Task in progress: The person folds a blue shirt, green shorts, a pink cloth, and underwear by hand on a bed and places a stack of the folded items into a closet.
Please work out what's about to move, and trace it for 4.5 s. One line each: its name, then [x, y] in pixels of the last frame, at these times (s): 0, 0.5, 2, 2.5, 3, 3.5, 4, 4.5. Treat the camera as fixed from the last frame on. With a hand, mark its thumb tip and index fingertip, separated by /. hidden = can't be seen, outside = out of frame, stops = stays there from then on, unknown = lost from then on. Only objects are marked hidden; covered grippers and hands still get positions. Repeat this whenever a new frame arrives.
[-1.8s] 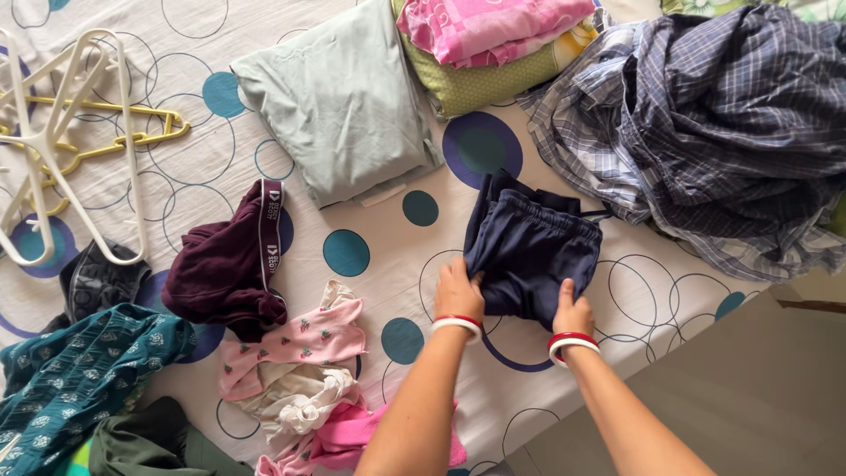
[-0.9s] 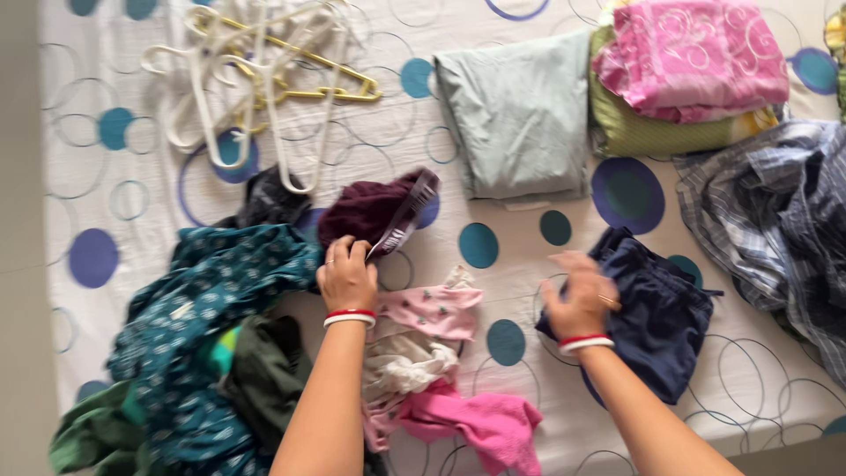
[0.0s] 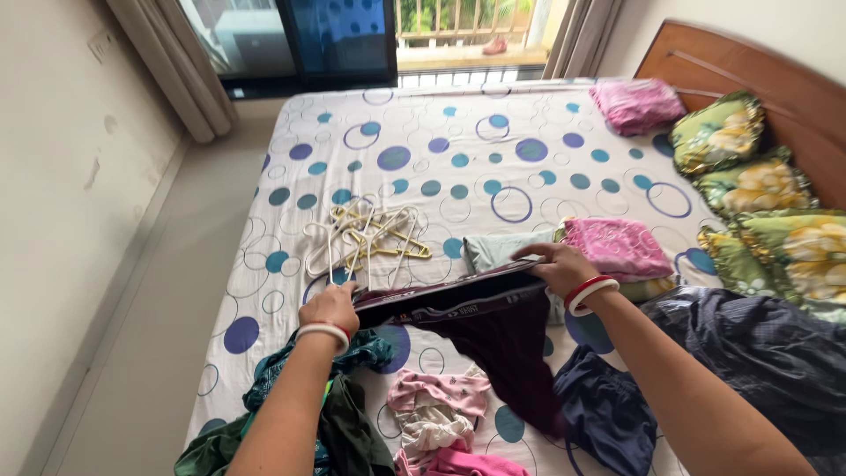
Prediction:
maroon underwear: [492, 331] [476, 272] [496, 251] [501, 287] [506, 289] [482, 363] [482, 360] [622, 398]
left hand: [345, 308]/[354, 286] [426, 241]/[414, 241] [505, 165]/[492, 163] [485, 214]/[499, 188] [469, 305]/[464, 292] [465, 421]/[464, 403] [466, 358]/[432, 352] [597, 364]/[585, 346]
right hand: [531, 268]/[516, 255] [565, 202]/[550, 203] [521, 172]/[509, 176] [534, 254]/[517, 208] [535, 302]/[532, 255] [534, 396]/[530, 391] [507, 342]/[526, 350] [669, 411]/[670, 414]

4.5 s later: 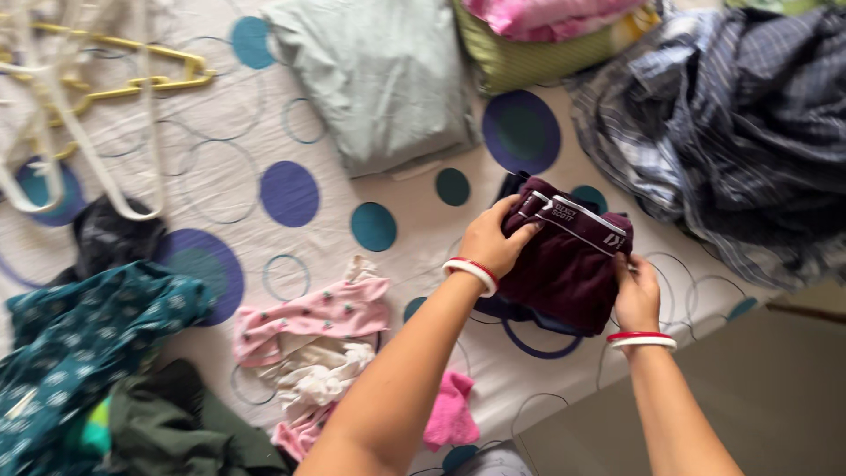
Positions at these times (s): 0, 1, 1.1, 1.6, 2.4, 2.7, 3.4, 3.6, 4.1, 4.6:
maroon underwear: [566, 258] [556, 297] stops
white cloth with tan stripe: [321, 370] [321, 370] [321, 370] [271, 379] [391, 339] [261, 335] [256, 283] [235, 261] [172, 275] [147, 276]
light pink patterned cloth: [315, 320] [299, 326] [284, 332] outside stops
left hand: [534, 226]/[516, 196] [272, 369]/[263, 349] [263, 378]/[256, 361] [278, 417]/[271, 373] outside outside outside outside outside outside
right hand: [620, 253]/[618, 251] [386, 425]/[377, 362] [360, 420]/[346, 365] [262, 376]/[254, 363] unknown

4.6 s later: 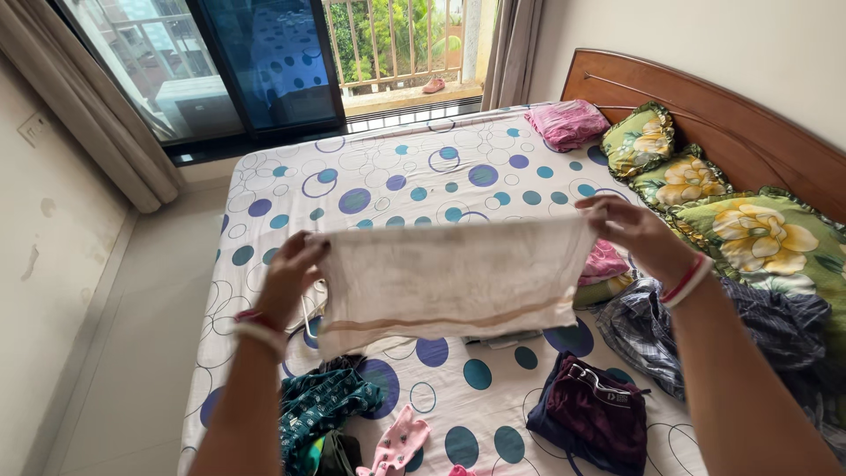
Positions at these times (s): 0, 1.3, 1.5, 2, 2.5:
white cloth with tan stripe: [449, 278] [465, 252] [477, 298] [520, 307] [603, 350]
left hand: [320, 240]/[327, 238] [364, 265]/[391, 240] [423, 306]/[431, 250] [424, 257]/[463, 254] [550, 306]/[555, 312]
right hand: [592, 221]/[580, 220] [515, 243]/[505, 222] [495, 269]/[481, 244] [520, 266]/[522, 251] [654, 334]/[636, 319]

